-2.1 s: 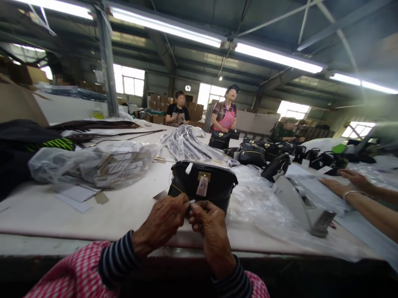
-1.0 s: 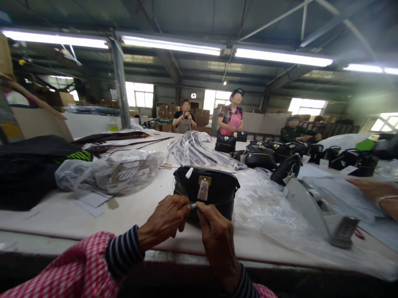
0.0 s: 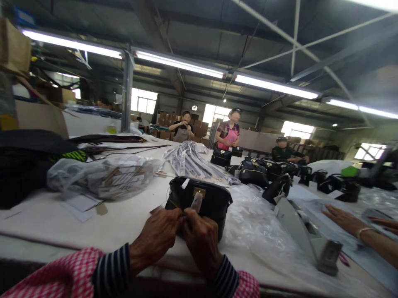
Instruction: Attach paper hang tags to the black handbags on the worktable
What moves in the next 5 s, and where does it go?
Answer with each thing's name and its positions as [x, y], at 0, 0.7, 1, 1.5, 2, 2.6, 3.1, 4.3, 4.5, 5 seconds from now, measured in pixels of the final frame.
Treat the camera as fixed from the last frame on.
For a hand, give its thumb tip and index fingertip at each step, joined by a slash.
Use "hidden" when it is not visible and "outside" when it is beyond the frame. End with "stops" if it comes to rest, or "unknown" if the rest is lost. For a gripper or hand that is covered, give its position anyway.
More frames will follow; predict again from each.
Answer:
black handbag with gold clasp: [198, 206] [198, 206] [198, 206] [198, 206] [197, 210] [197, 210] [196, 211] [195, 213] stops
left hand: [182, 220]/[182, 229] [179, 219]/[175, 232] [182, 217]/[181, 229] [193, 237]/[190, 238] [186, 222]/[184, 227] [188, 220]/[186, 230] [180, 220]/[181, 229] [164, 202]/[164, 200] [177, 224]/[173, 216] [182, 225]/[185, 225]
right hand: [187, 220]/[183, 215] [187, 218]/[180, 223] [191, 232]/[184, 216] [225, 194]/[227, 184] [212, 194]/[213, 186] [212, 196]/[214, 188] [212, 195]/[215, 197] [205, 197]/[207, 198] stops

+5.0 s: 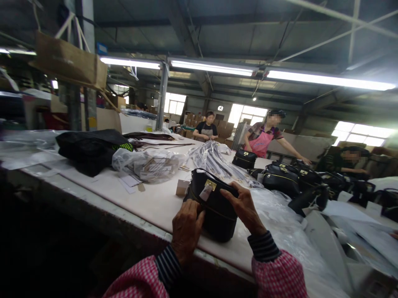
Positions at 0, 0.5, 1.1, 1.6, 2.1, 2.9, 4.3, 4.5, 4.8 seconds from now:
small translucent white strip: hidden hidden hidden hidden hidden hidden hidden [248, 232] [188, 241]
left hand: [199, 211]/[201, 211] [202, 212]/[200, 206] [201, 211]/[202, 212] [197, 208]/[198, 209] [195, 201]/[194, 206] unknown
right hand: [222, 189]/[224, 193] [221, 190]/[224, 193] [220, 191]/[224, 195] [219, 194]/[225, 195] [219, 194]/[223, 196] [225, 201]/[229, 195] [276, 219]/[275, 226] [254, 240]/[253, 248] [192, 255]/[186, 260]

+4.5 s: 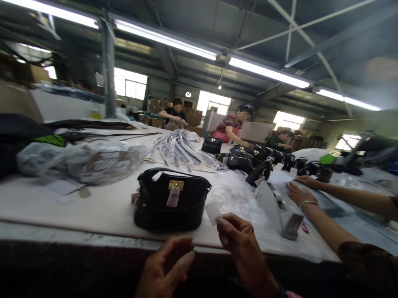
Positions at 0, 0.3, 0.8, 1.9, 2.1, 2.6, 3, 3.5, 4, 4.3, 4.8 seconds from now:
small translucent white strip: [213, 213] [150, 241] [122, 224] [129, 203] [128, 203] [128, 204] [128, 205] [131, 215] [127, 215] stops
left hand: [193, 249]/[191, 240] [155, 249]/[160, 246] [124, 224]/[125, 234] [137, 208]/[133, 215] [137, 209]/[138, 213] [133, 212]/[138, 213] [134, 207]/[138, 210] [131, 208]/[134, 210] [130, 206]/[134, 206] [128, 207]/[132, 206] [130, 205]/[132, 208]
right hand: [218, 219]/[217, 226] [155, 255]/[149, 261] [135, 213]/[137, 213] [133, 210]/[134, 210] [131, 210]/[135, 211] [132, 210]/[136, 212] [133, 208]/[135, 211] [144, 215]/[140, 213] [140, 214]/[139, 214] [140, 212]/[138, 210] [138, 211]/[137, 208]

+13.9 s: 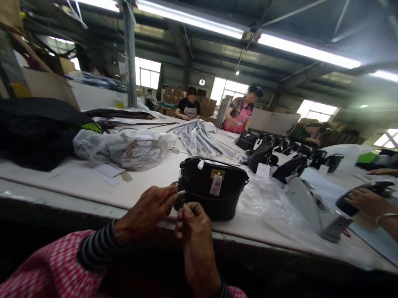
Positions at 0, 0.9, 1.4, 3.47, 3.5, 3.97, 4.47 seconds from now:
right hand: [185, 206]/[186, 213] [178, 189]/[179, 196] [181, 186]/[180, 196] [184, 193]/[178, 198] [185, 193]/[180, 198] [192, 197]/[192, 207] [194, 186]/[186, 202]

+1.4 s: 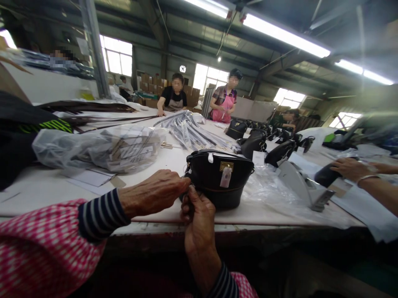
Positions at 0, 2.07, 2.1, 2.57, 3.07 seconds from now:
right hand: [191, 185]/[189, 195] [195, 191]/[188, 198] [196, 192]/[189, 197] [204, 194]/[205, 205] [206, 183]/[198, 201]

